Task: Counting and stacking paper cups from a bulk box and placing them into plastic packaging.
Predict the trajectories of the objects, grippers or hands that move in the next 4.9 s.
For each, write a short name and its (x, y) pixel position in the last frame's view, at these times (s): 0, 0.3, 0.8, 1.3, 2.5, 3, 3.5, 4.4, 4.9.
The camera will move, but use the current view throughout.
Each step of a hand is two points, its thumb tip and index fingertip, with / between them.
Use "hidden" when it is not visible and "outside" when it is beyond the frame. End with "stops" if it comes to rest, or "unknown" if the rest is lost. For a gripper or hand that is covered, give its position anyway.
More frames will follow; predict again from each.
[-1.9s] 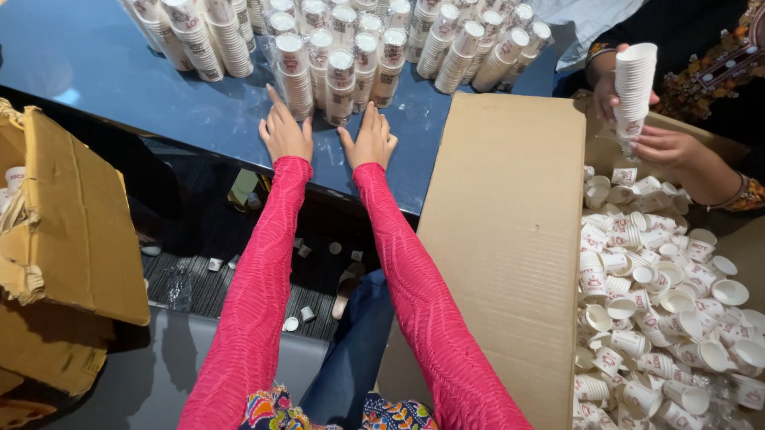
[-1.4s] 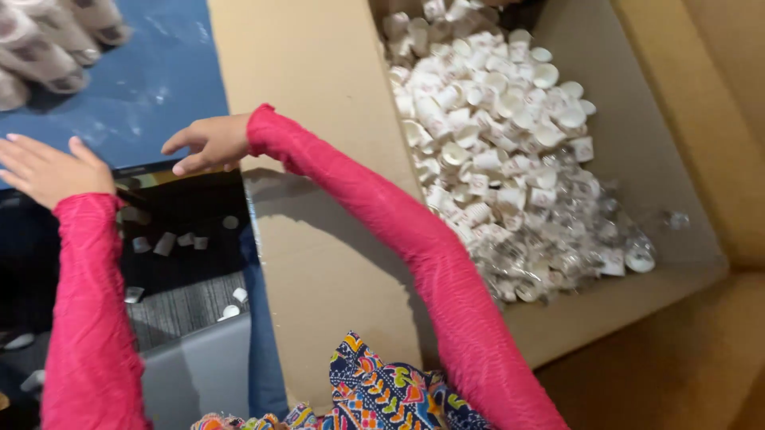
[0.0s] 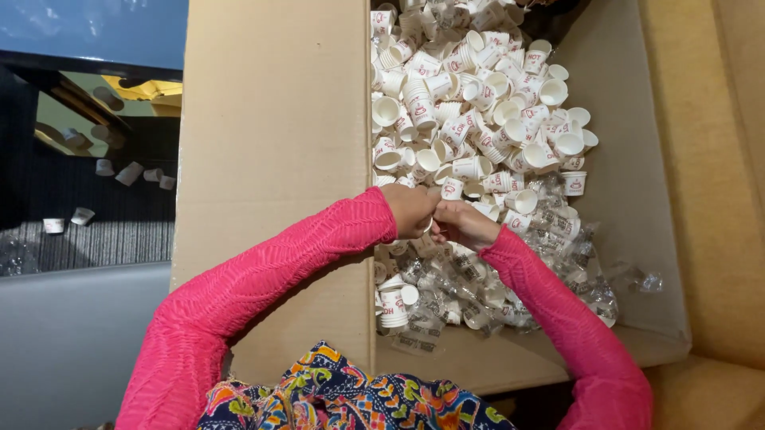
stack of white paper cups: (430, 220) (441, 203) (444, 194) (446, 185) (442, 183) (448, 178) (445, 160) (448, 170) (447, 191)
white paper cup with red print: (471, 168) (469, 173) (501, 160) (485, 175) (459, 192) (472, 165) (467, 152) hidden hidden
left hand: (423, 226)/(426, 204) (440, 232)/(441, 185) (451, 222)/(431, 185) (468, 217)/(434, 163) (443, 206)/(433, 163) (459, 200)/(439, 167) (463, 182)/(437, 146) (448, 184)/(432, 153) (448, 210)/(446, 170)
right hand: (434, 211)/(434, 223) (482, 183)/(476, 171) (525, 163)/(523, 156) (499, 178)/(498, 157) (471, 193)/(462, 157) (488, 188)/(503, 134) (488, 190)/(485, 146) (505, 148)/(496, 148) (473, 166)/(459, 177)

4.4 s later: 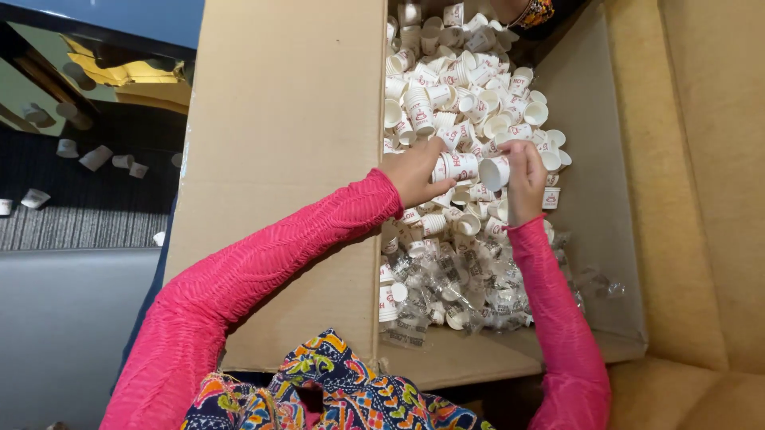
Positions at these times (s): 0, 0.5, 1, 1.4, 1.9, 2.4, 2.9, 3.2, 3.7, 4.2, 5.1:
stack of white paper cups: (452, 167) (448, 188) (455, 176) (452, 177) (449, 163) (449, 150) (455, 155) (450, 159) (451, 159) (453, 164) (452, 166)
white paper cup with red print: hidden hidden hidden hidden hidden hidden (496, 133) (463, 151) hidden hidden hidden
left hand: (451, 180)/(438, 149) (449, 206)/(448, 167) (446, 194)/(445, 158) (444, 198)/(436, 161) (446, 186)/(442, 145) (449, 172)/(442, 134) (452, 179)/(443, 145) (451, 183)/(444, 149) (447, 180)/(440, 147) (450, 184)/(443, 149) (444, 186)/(448, 149)
right hand: (506, 149)/(497, 149) (475, 165)/(461, 175) (434, 205)/(439, 196) (460, 178)/(462, 160) (479, 144)/(459, 128) (420, 165)/(398, 162) (503, 110)/(495, 116) (465, 125)/(463, 134) (392, 245)/(386, 219) (484, 181)/(490, 156) (484, 159)/(487, 161)

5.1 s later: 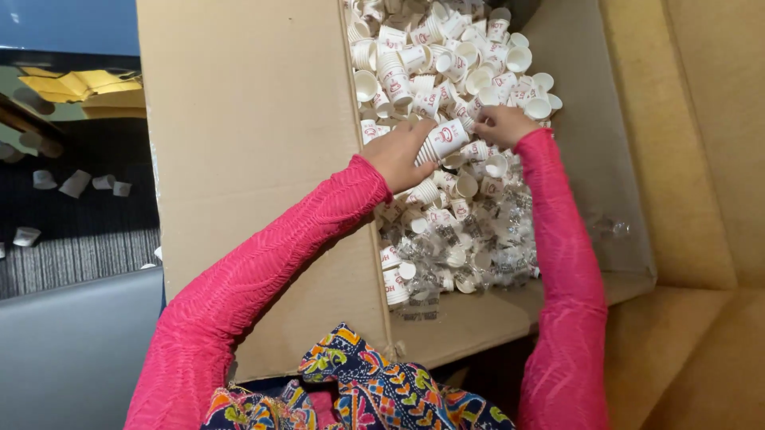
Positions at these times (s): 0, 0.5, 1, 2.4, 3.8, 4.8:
white paper cup with red print: hidden hidden hidden hidden (462, 107) (485, 110)
right hand: (475, 127)/(478, 128) (468, 184)/(470, 172) (519, 83)/(498, 95) (420, 181)/(418, 174) (490, 95)/(489, 89) (500, 96)/(494, 87)

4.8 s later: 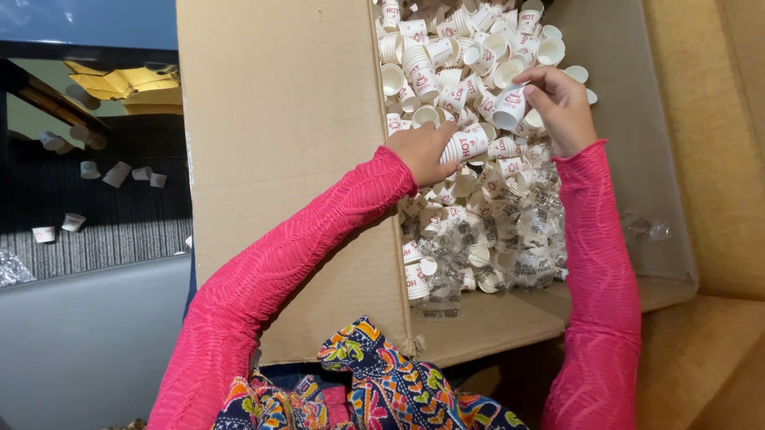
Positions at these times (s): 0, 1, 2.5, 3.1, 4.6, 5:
stack of white paper cups: (464, 145) (464, 137) (463, 116) (459, 124) (456, 109) (462, 114)
left hand: (456, 167)/(448, 133) (461, 156)/(461, 114) (472, 130)/(445, 109) (463, 132)/(442, 104) (466, 110)/(456, 103) (471, 115)/(459, 108)
right hand: (526, 94)/(520, 84) (459, 125)/(451, 122) (468, 125)/(466, 111) (448, 129)/(467, 112) (483, 55)/(477, 65) (456, 87)/(452, 84)

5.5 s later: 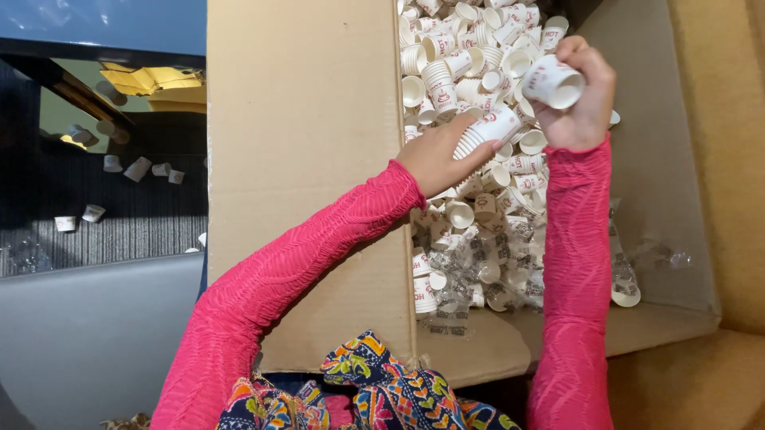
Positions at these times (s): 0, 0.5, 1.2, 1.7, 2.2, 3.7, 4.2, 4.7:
white paper cup with red print: (552, 82) (519, 106) (499, 134) hidden hidden hidden hidden hidden
white paper cup with red print: hidden hidden hidden hidden hidden hidden (542, 101) (500, 101)
left hand: (496, 142)/(481, 117) (492, 146)/(479, 114) (491, 161)/(478, 121) (491, 156)/(475, 120) (493, 160)/(476, 127) (495, 148)/(482, 119) (490, 147)/(481, 113) (486, 135)/(485, 120)
right hand: (549, 66)/(544, 64) (528, 59)/(511, 83) (477, 78)/(476, 96) (472, 87)/(468, 94) (471, 113)/(461, 109) (474, 132)/(471, 133) (530, 83)/(529, 88) (510, 84)/(492, 93)

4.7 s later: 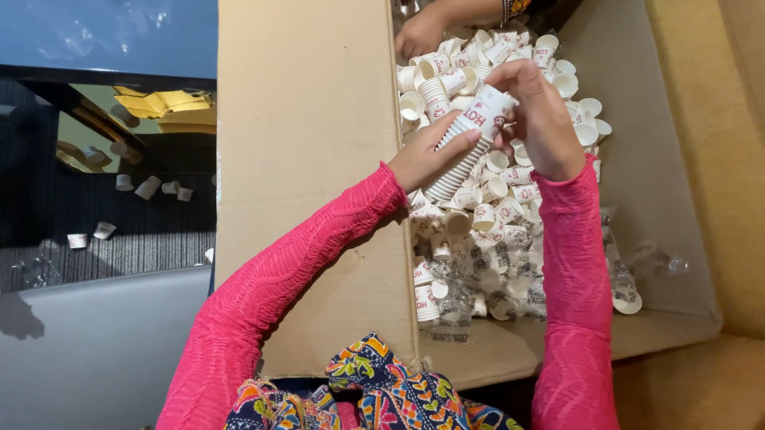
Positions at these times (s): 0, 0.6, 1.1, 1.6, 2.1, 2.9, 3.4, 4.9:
stack of white paper cups: (466, 143) (479, 160) (484, 155) (485, 163) (492, 156) (485, 140) (491, 147) (473, 133)
white paper cup with red print: hidden hidden hidden (553, 129) (521, 143) hidden hidden hidden
white paper cup with red print: hidden hidden hidden hidden hidden hidden (532, 76) (519, 102)
left hand: (479, 142)/(478, 128) (489, 169)/(484, 144) (493, 171)/(488, 141) (493, 178)/(487, 153) (497, 174)/(496, 141) (490, 165)/(485, 122) (494, 173)/(491, 132) (478, 137)/(474, 117)
right hand: (499, 94)/(482, 102) (471, 160)/(464, 147) (488, 168)/(478, 155) (554, 138)/(547, 114) (514, 152)/(495, 119) (495, 146)/(486, 130) (546, 84)/(556, 22) (538, 147)/(535, 60)

